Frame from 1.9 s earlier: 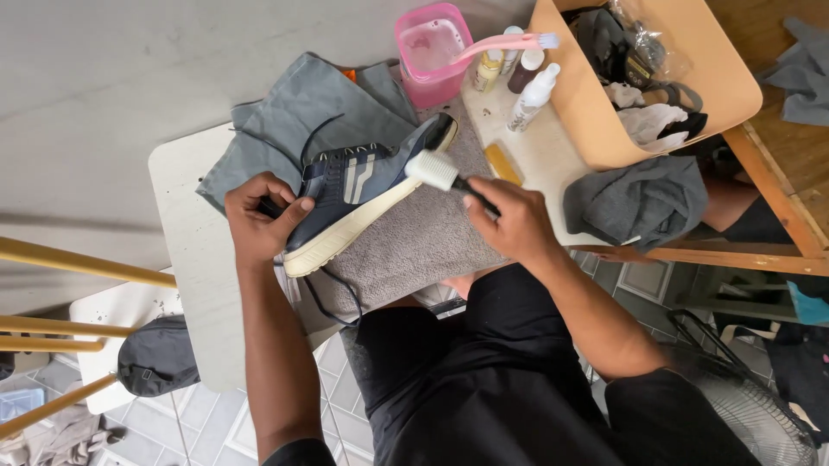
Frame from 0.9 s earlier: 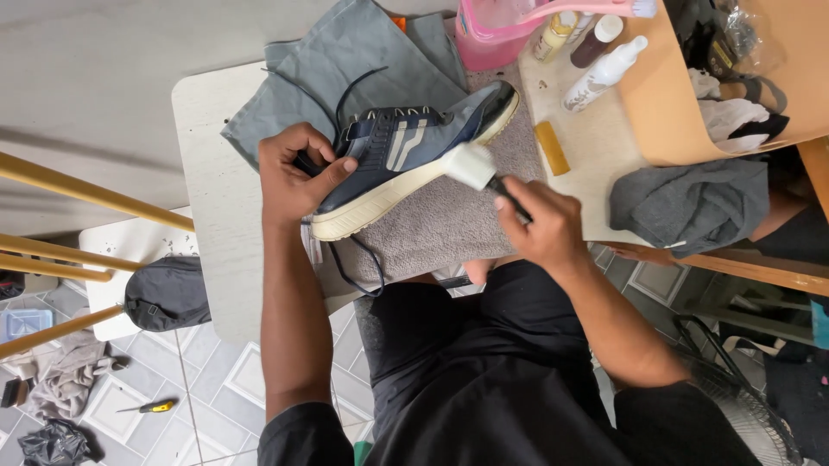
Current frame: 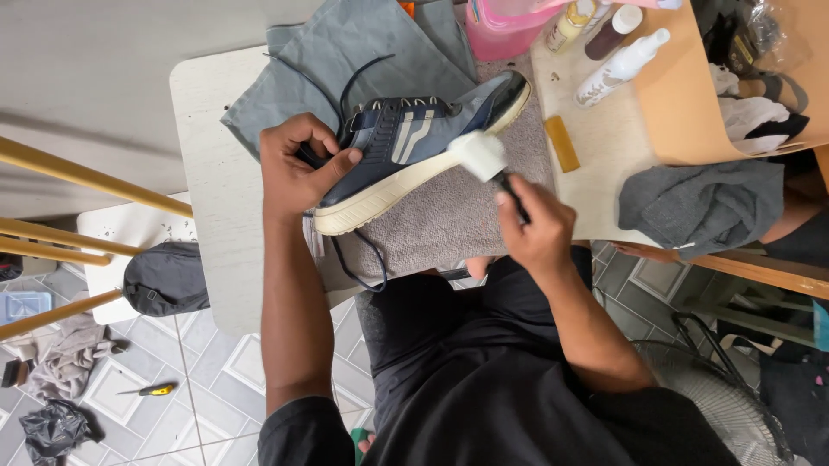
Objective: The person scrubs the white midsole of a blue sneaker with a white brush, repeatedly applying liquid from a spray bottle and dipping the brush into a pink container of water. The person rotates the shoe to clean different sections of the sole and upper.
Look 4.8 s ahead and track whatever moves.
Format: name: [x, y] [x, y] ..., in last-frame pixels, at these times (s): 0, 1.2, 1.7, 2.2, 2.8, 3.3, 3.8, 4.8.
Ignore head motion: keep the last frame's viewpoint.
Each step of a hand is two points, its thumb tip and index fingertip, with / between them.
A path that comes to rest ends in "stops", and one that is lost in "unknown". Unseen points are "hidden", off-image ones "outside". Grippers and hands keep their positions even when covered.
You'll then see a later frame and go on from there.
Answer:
white brush with black handle: [495, 172] [437, 206] [452, 192] [455, 183] [475, 178] [494, 171] [493, 168] [564, 93]
right hand: [504, 193]/[506, 180] [449, 233]/[451, 215] [462, 220]/[457, 208] [465, 209]/[463, 195] [486, 204]/[485, 188] [502, 193]/[503, 179] [502, 190]/[505, 175] [574, 117]/[566, 117]

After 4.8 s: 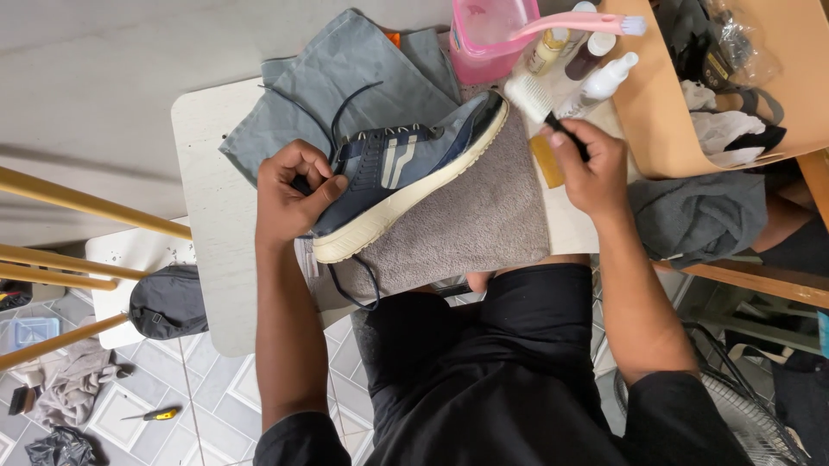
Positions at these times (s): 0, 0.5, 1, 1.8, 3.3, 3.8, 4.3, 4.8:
white brush with black handle: [544, 113] [504, 20] [519, 34] [513, 147] [525, 122] [533, 118] [478, 187] [465, 201]
right hand: [555, 135]/[548, 135] [513, 35]/[534, 52] [531, 56]/[542, 79] [527, 165]/[529, 173] [536, 139]/[531, 152] [544, 136]/[539, 152] [494, 200]/[498, 207] [472, 223]/[479, 221]

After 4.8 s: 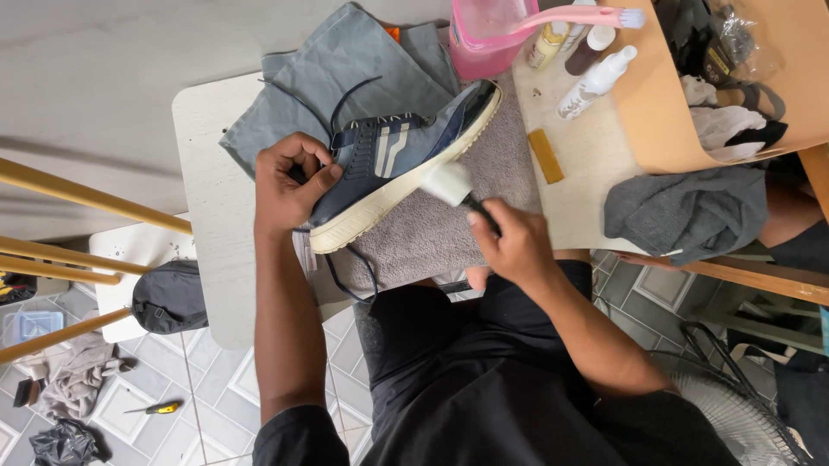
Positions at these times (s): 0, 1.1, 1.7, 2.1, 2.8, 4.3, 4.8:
blue sneaker with white sole: [398, 162] [393, 149] [390, 126] [388, 129] [388, 133] [378, 128] [381, 128]
white brush with black handle: [462, 195] [507, 21] [495, 38] stops
white spray bottle: [596, 83] [596, 83] [596, 83] [603, 89] [420, 222] [597, 111] [585, 121]
left hand: [341, 166]/[328, 164] [339, 167]/[323, 183] [349, 172]/[339, 172] [345, 169]/[324, 185] [353, 198]/[353, 172] [330, 201]/[349, 177] [341, 201]/[348, 163]
right hand: [471, 217]/[478, 216] [514, 33]/[539, 50] [586, 89]/[592, 85] [569, 83]/[641, 45] [428, 234]/[407, 200] [584, 93]/[618, 60] [580, 107]/[610, 85]

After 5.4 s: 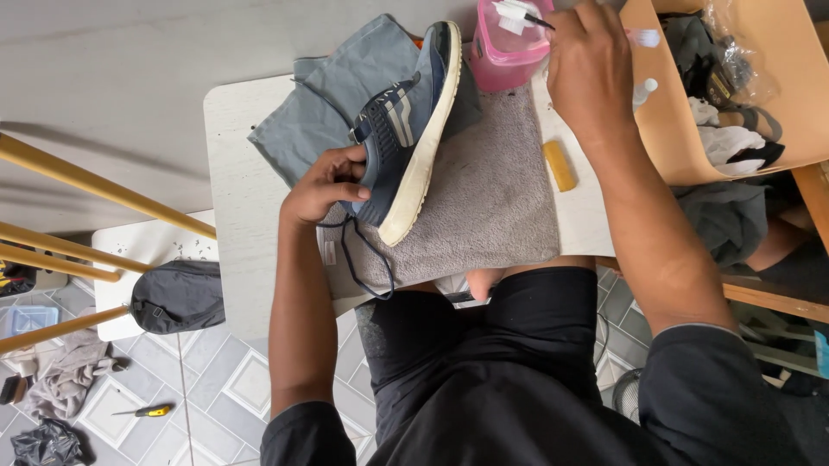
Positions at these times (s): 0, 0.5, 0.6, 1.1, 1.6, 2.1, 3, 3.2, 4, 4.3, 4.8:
white brush with black handle: [523, 16] [528, 43] [535, 40] [468, 133] [454, 138] [441, 164] [448, 154] [458, 138] [430, 199] [419, 223] [435, 209]
left hand: [370, 195]/[379, 176] [370, 193]/[366, 180] [370, 193]/[347, 179] [357, 194]/[369, 165] [356, 194]/[368, 168] [356, 192]/[368, 168] [357, 193]/[369, 170] stops
right hand: [568, 38]/[549, 24] [550, 63]/[552, 53] [563, 58]/[562, 59] [501, 144]/[494, 143] [471, 152]/[476, 151] [463, 176]/[468, 179] [469, 161]/[475, 166] [469, 155]/[477, 156] [452, 218]/[465, 227] [446, 245]/[451, 246] [459, 225]/[462, 226]

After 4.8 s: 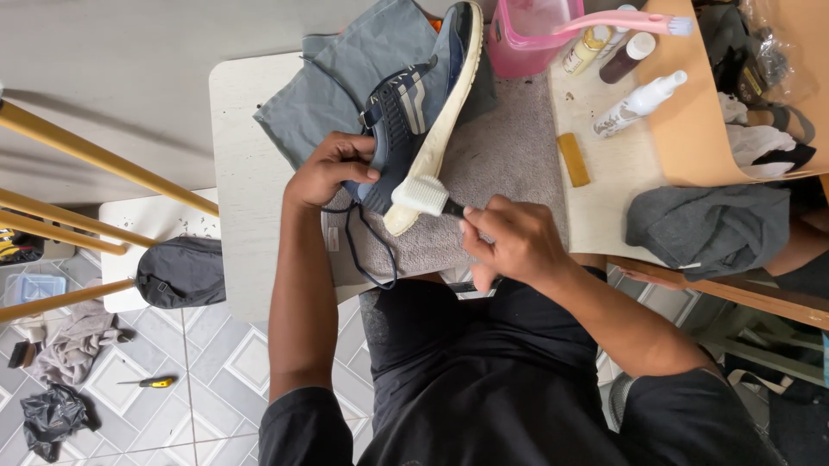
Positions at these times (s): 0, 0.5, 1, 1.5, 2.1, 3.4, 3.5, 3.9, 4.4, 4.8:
white brush with black handle: [443, 203] [453, 180] [453, 168] [436, 202] [428, 221] [466, 142] [487, 105] [488, 103] [471, 116] [485, 94]
left hand: [370, 173]/[383, 157] [365, 175]/[381, 153] [365, 176]/[380, 158] [365, 173]/[380, 154] [364, 173]/[381, 157] [362, 173]/[378, 156] [361, 173]/[378, 156] [362, 174]/[380, 154] [370, 173]/[344, 166] [372, 173]/[342, 163]
right hand: [467, 220]/[471, 222] [475, 191]/[476, 195] [477, 181]/[479, 183] [462, 215]/[464, 218] [453, 235]/[458, 238] [487, 158]/[489, 158] [503, 119]/[508, 120] [511, 118]/[516, 125] [493, 126]/[498, 128] [502, 114]/[510, 117]

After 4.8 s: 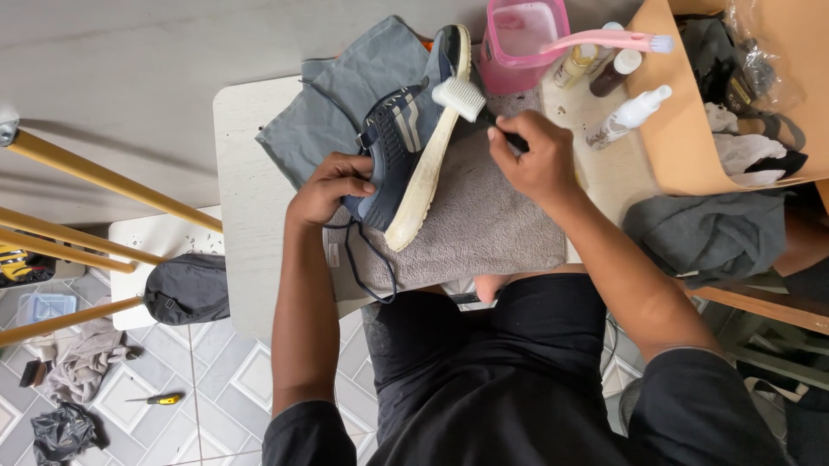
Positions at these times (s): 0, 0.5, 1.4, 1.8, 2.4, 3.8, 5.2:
blue sneaker with white sole: [414, 132] [415, 134] [441, 138] [444, 137] [445, 135] [436, 135] [437, 135]
white brush with black handle: [478, 111] [513, 78] [488, 225] [451, 261] [448, 256] [467, 237] [466, 239]
left hand: [370, 190]/[341, 181] [375, 192]/[344, 187] [423, 219]/[438, 172] [426, 221]/[443, 176] [424, 222]/[440, 175] [406, 227]/[422, 168] [402, 225]/[421, 166]
right hand: [495, 130]/[502, 132] [529, 102]/[536, 103] [503, 238]/[501, 222] [479, 274]/[473, 268] [471, 274]/[470, 271] [486, 250]/[484, 237] [486, 252]/[483, 243]

